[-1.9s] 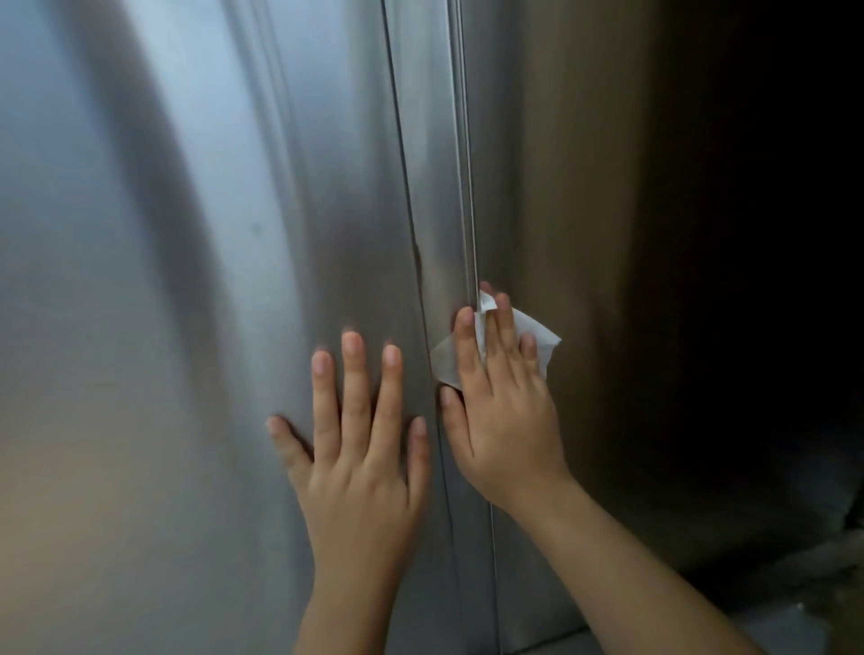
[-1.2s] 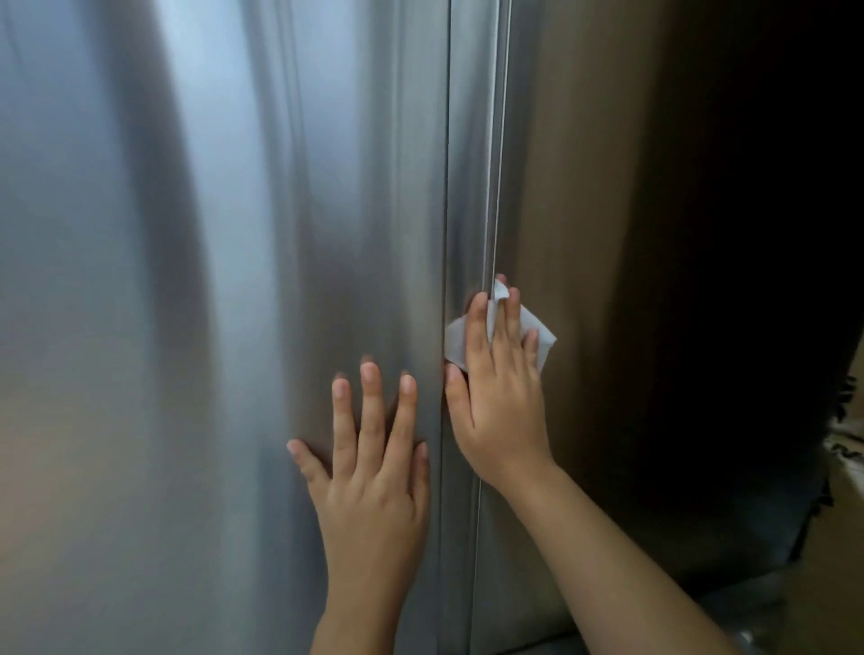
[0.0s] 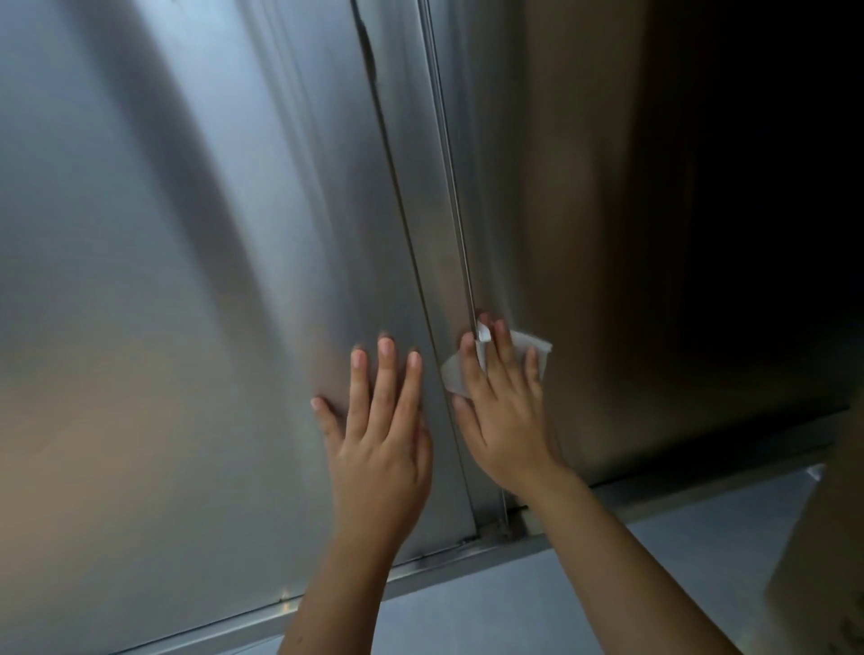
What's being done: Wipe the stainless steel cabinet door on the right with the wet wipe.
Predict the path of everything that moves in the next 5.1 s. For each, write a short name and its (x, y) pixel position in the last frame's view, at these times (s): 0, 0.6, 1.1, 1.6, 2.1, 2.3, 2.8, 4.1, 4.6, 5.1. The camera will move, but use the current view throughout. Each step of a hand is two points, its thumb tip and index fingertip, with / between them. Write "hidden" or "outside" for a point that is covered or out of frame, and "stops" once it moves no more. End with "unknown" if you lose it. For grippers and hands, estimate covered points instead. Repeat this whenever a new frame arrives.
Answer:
white wet wipe: (494, 361) (503, 419) (507, 436) (499, 382) (513, 481) (504, 434) (514, 505) (499, 415) (466, 232) outside
left hand: (414, 410)/(405, 348) (423, 432)/(415, 368) (425, 427)/(413, 367) (431, 442)/(425, 388) (433, 480)/(439, 418) (434, 478)/(440, 417) (433, 477)/(439, 418) (423, 421)/(411, 359) (375, 267)/(359, 181) outside
right hand: (456, 382)/(472, 318) (469, 439)/(486, 380) (472, 458)/(486, 404) (461, 408)/(482, 346) (485, 505)/(496, 451) (470, 454)/(488, 399) (492, 528)/(499, 475) (473, 444)/(487, 384) (435, 283)/(452, 212) outside

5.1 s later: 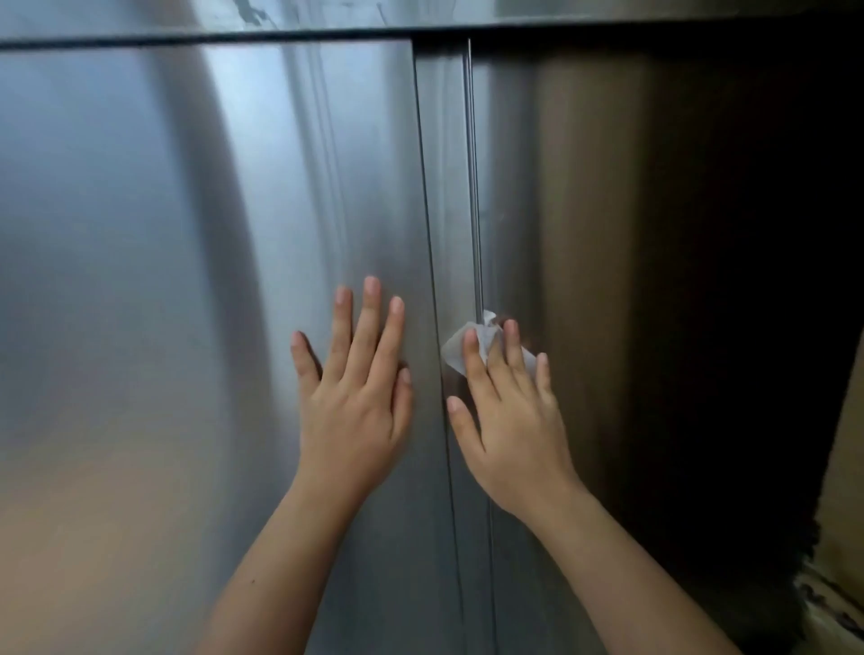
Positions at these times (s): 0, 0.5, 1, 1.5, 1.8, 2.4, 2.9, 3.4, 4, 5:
white wet wipe: (489, 346) (481, 192) (476, 107) (412, 89) (415, 114) (409, 130) (422, 147) (420, 158) (414, 137) (417, 165)
left hand: (397, 361)/(387, 294) (364, 200)/(370, 127) (337, 175)/(349, 90) (336, 177)/(344, 87) (330, 171)/(333, 81) (331, 171)/(332, 83) (327, 173)/(324, 78) (327, 171)/(327, 83) stops
right hand: (450, 390)/(473, 322) (426, 248)/(467, 159) (419, 168)/(465, 70) (368, 170)/(385, 62) (377, 197)/(402, 80) (366, 201)/(405, 101) (372, 216)/(427, 122) (373, 231)/(416, 132) (359, 212)/(387, 103) (370, 235)/(395, 134)

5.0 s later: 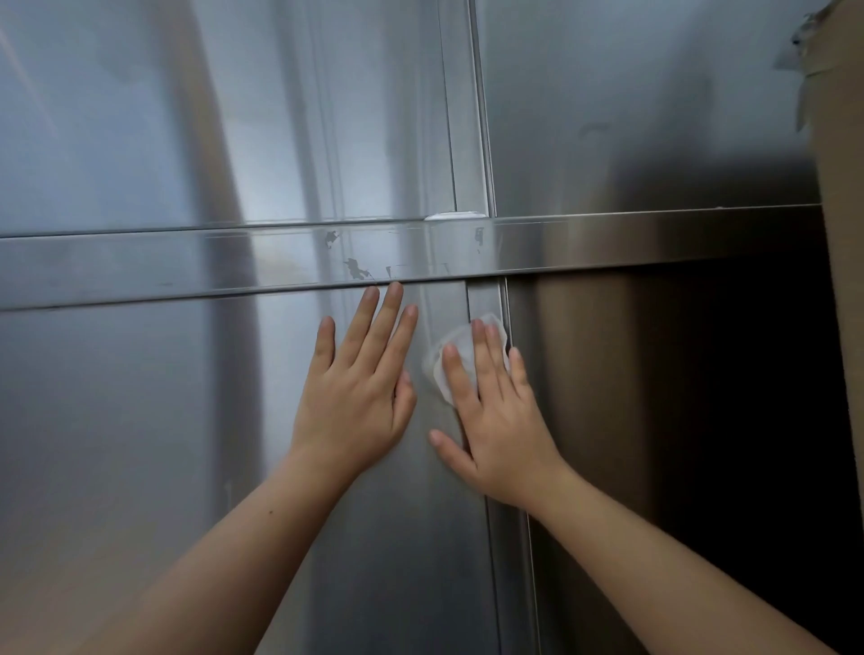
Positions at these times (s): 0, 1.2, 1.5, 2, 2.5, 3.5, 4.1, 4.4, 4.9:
white wet wipe: (467, 357) (487, 470) (476, 415) (476, 409) (478, 434) (493, 576) outside outside outside
left hand: (400, 364)/(403, 300) (415, 499)/(416, 434) (416, 505)/(414, 437) (414, 511)/(416, 440) (413, 509)/(416, 438) (420, 651)/(411, 590) outside outside outside
right hand: (429, 412)/(449, 333) (439, 531)/(467, 445) (442, 475)/(461, 395) (435, 463)/(463, 384) (440, 493)/(462, 406) (453, 633)/(481, 559) outside outside/(485, 634) outside

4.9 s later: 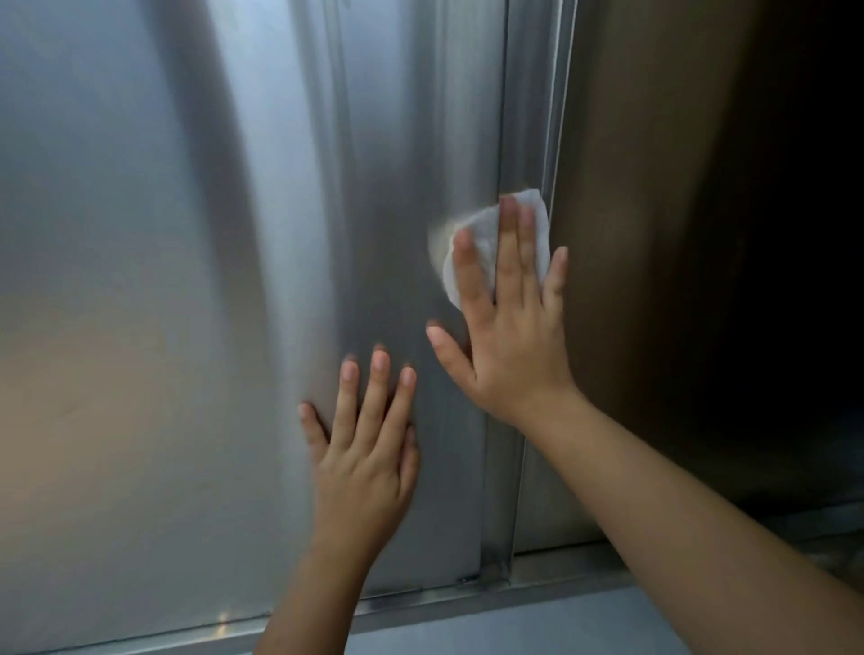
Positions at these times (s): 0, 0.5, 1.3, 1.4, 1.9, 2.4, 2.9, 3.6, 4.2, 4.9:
white wet wipe: (494, 249) (490, 365) (484, 380) (484, 388) (482, 459) (483, 390) (482, 503) (478, 570) (477, 410) (477, 364)
left hand: (403, 418)/(400, 358) (403, 433)/(387, 369) (397, 433)/(391, 374) (395, 441)/(392, 383) (401, 452)/(396, 391) (398, 454)/(395, 392) (412, 486)/(412, 423) (413, 486)/(415, 423) (400, 463)/(409, 404) (401, 461)/(407, 396)
right hand: (433, 307)/(484, 214) (437, 412)/(472, 335) (439, 419)/(466, 352) (436, 424)/(468, 357) (441, 493)/(465, 432) (438, 423)/(471, 363) (450, 533)/(471, 480) (459, 615)/(467, 547) (439, 444)/(473, 378) (449, 392)/(471, 324)

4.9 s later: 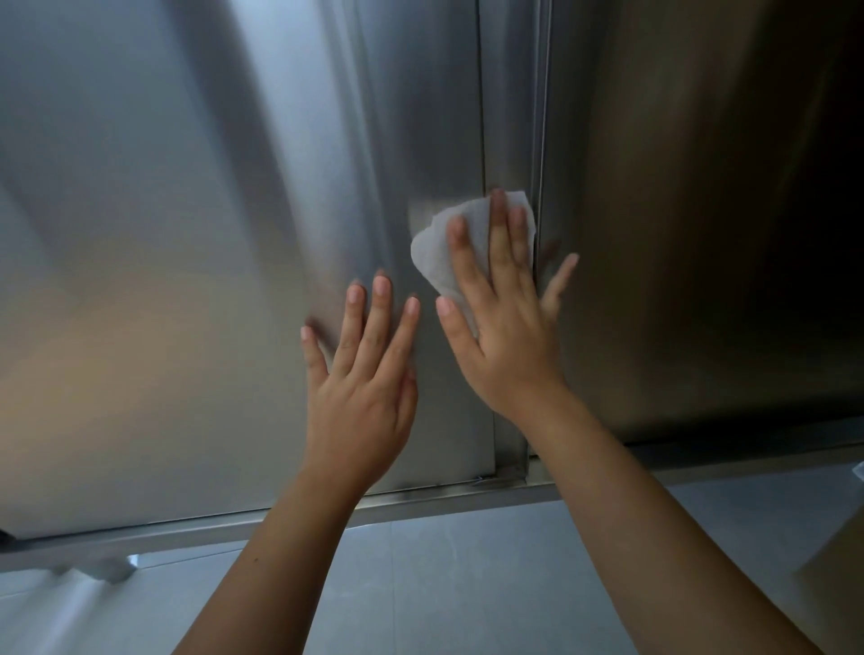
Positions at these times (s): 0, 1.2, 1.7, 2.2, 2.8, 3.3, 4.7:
white wet wipe: (474, 250) (472, 257) (481, 317) (498, 302) outside hidden hidden
left hand: (401, 359)/(401, 291) (393, 350)/(383, 277) (412, 351)/(403, 283) (443, 250)/(441, 206) unknown
right hand: (444, 282)/(465, 204) (439, 292)/(460, 215) (463, 347)/(481, 280) (477, 334)/(498, 288) unknown

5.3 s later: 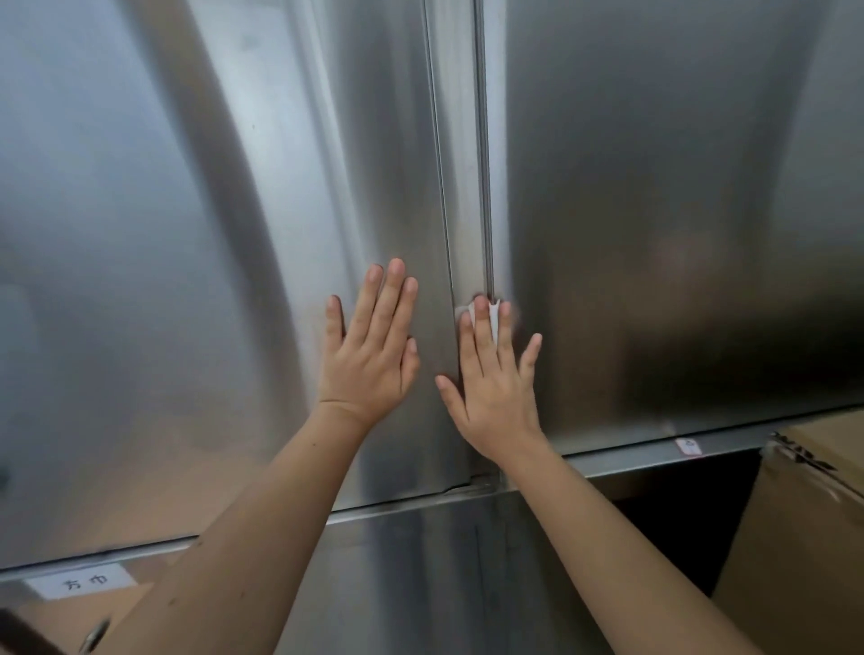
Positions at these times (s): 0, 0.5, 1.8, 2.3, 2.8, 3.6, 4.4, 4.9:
white wet wipe: (486, 320) (490, 306) (477, 303) (481, 304) (475, 313) (480, 419) (478, 450) (477, 461)
right hand: (442, 367)/(473, 305) (450, 355)/(475, 292) (431, 353)/(468, 286) (431, 361)/(464, 300) (428, 374)/(459, 313) (440, 472)/(464, 418) (444, 498)/(463, 440) (444, 500)/(460, 442)

